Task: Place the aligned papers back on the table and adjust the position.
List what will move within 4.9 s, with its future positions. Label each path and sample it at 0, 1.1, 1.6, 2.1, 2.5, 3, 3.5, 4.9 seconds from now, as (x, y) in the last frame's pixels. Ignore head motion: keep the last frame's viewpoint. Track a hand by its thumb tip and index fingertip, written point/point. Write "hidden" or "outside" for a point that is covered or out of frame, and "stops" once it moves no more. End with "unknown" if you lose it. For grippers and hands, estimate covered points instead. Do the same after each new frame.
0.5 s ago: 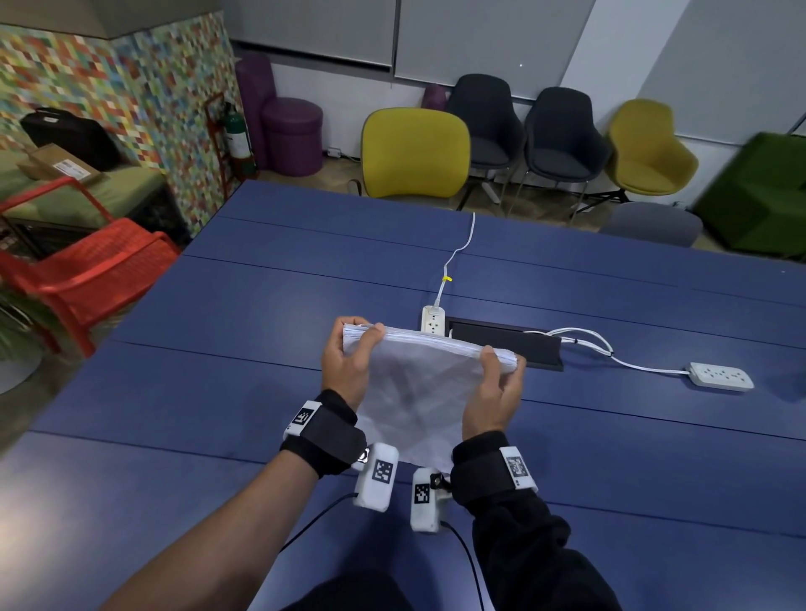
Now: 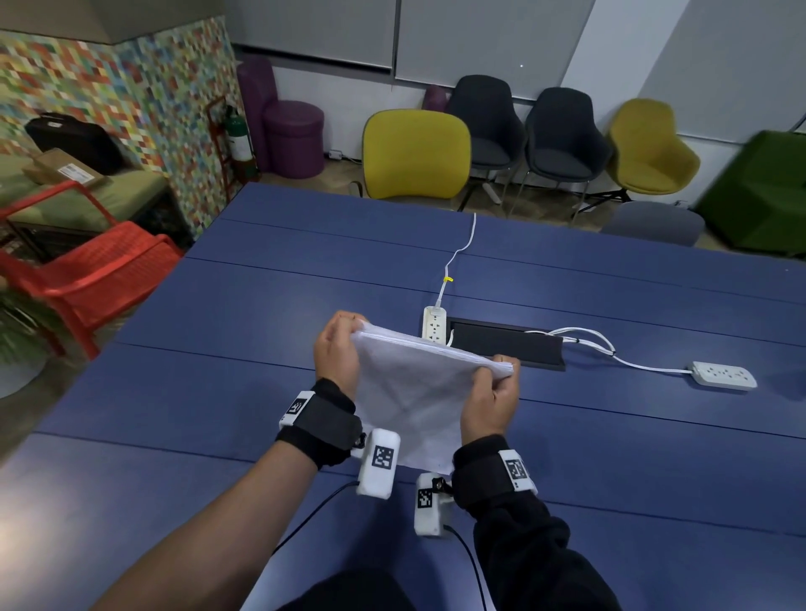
stack of white papers: (419, 394) (419, 397) (419, 394) (427, 379) (432, 346) (405, 435) (410, 384) (407, 361)
left hand: (356, 328)/(366, 333) (378, 312)/(357, 335) (383, 297)/(350, 324) (411, 343)/(404, 320) (363, 315)/(360, 313) (356, 432)/(347, 422) (347, 390)/(344, 373) (351, 377)/(351, 368)
right hand: (484, 373)/(488, 372) (494, 340)/(492, 356) (479, 357)/(483, 342) (458, 318)/(453, 302) (510, 381)/(550, 377) (472, 450)/(469, 438) (467, 420)/(470, 410) (505, 398)/(488, 392)

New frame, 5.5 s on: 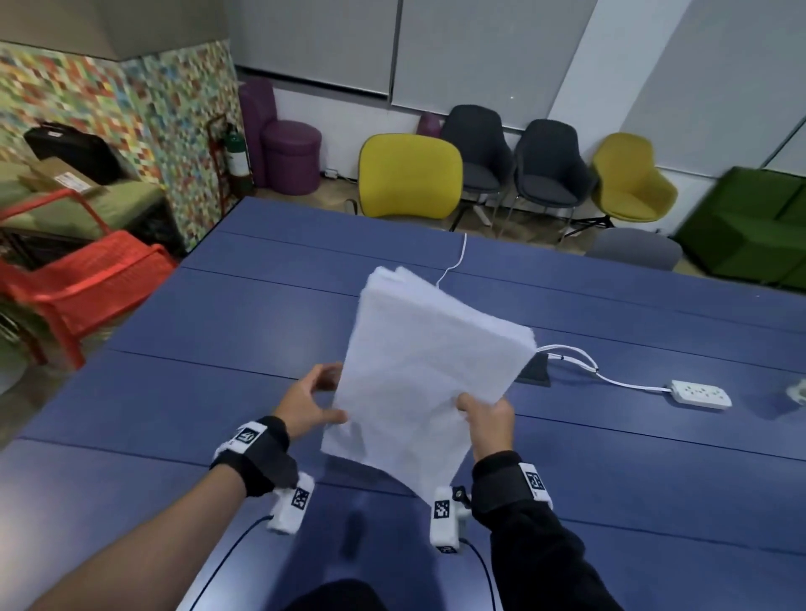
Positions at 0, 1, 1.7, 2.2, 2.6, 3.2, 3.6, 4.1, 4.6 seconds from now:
stack of white papers: (419, 378) (405, 389) (406, 395) (402, 421) (374, 456) (378, 451) (385, 445) stops
left hand: (350, 419)/(344, 376) (367, 391)/(366, 372) (364, 401)/(364, 388) (373, 393)/(368, 385) (349, 420)/(340, 413) (342, 472)/(330, 448) (345, 471)/(332, 454) (322, 480)/(331, 463) (330, 469)/(322, 453)
right hand: (456, 400)/(459, 391) (444, 393)/(445, 376) (445, 412)/(440, 397) (448, 421)/(452, 414) (404, 486)/(408, 475) (402, 482)/(406, 477) (424, 490)/(423, 476) (432, 495)/(426, 467) (432, 485)/(447, 479)

